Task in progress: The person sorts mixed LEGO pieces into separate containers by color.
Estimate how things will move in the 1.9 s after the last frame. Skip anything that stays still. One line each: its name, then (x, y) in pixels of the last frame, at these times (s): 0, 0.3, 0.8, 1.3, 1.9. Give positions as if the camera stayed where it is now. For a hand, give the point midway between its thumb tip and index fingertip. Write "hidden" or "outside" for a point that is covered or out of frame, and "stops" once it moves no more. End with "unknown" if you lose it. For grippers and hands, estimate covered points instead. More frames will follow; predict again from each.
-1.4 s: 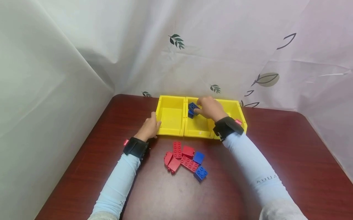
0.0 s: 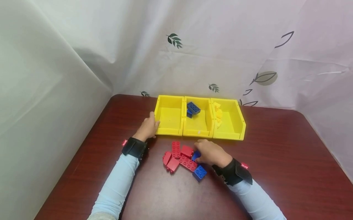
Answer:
smooth-sided blue square brick: (196, 155) (196, 157) (196, 156) (198, 128) hidden
right hand: (196, 159) (196, 161) (195, 160) (197, 130) unknown

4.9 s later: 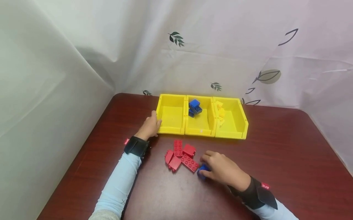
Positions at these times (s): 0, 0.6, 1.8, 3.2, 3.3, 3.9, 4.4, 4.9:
blue four-stud brick: (202, 172) (204, 171) (192, 113) (191, 119) stops
right hand: (201, 172) (204, 175) (194, 112) (192, 116) (191, 117) (191, 117) (192, 118) (187, 132)

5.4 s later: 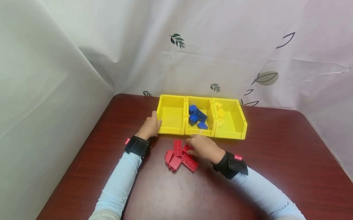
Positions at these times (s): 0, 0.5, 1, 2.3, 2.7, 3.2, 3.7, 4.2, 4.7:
red square brick: (187, 149) (186, 149) (187, 149) (168, 118) (169, 123) stops
right hand: (187, 152) (186, 153) (186, 153) (167, 115) (168, 120) (167, 120) (167, 120) (163, 119) (168, 154)

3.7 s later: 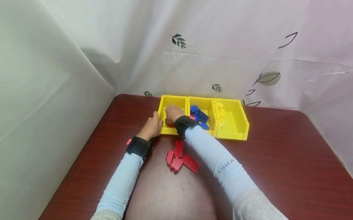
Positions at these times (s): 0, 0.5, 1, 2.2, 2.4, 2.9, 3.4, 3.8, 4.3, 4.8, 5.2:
red square brick: (176, 164) (176, 164) (176, 164) (176, 164) (177, 152) (170, 113) (169, 116) hidden hidden hidden hidden
right hand: (169, 120) (164, 119) (170, 155) (175, 167) (174, 154) (169, 116) (165, 113) (167, 116) (166, 116) (166, 116) (164, 118)

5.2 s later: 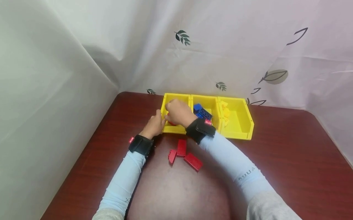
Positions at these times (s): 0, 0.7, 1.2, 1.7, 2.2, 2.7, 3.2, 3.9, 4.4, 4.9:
red curved brick: (172, 156) (171, 159) (171, 158) (171, 158) (174, 120) (172, 103) (171, 106) stops
right hand: (166, 116) (169, 162) (170, 162) (169, 162) (170, 125) (170, 107) (169, 108) (168, 109) (169, 115) (180, 151)

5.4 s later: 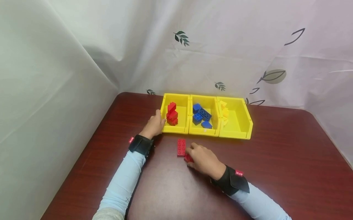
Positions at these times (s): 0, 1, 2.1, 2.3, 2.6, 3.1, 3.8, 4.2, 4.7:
long red eight-stud brick: (189, 158) (189, 149) (168, 106) (168, 107) (168, 107) (168, 107) (172, 109) stops
right hand: (188, 162) (186, 152) (166, 109) (167, 109) (167, 109) (167, 109) (167, 108) (172, 134) (178, 150)

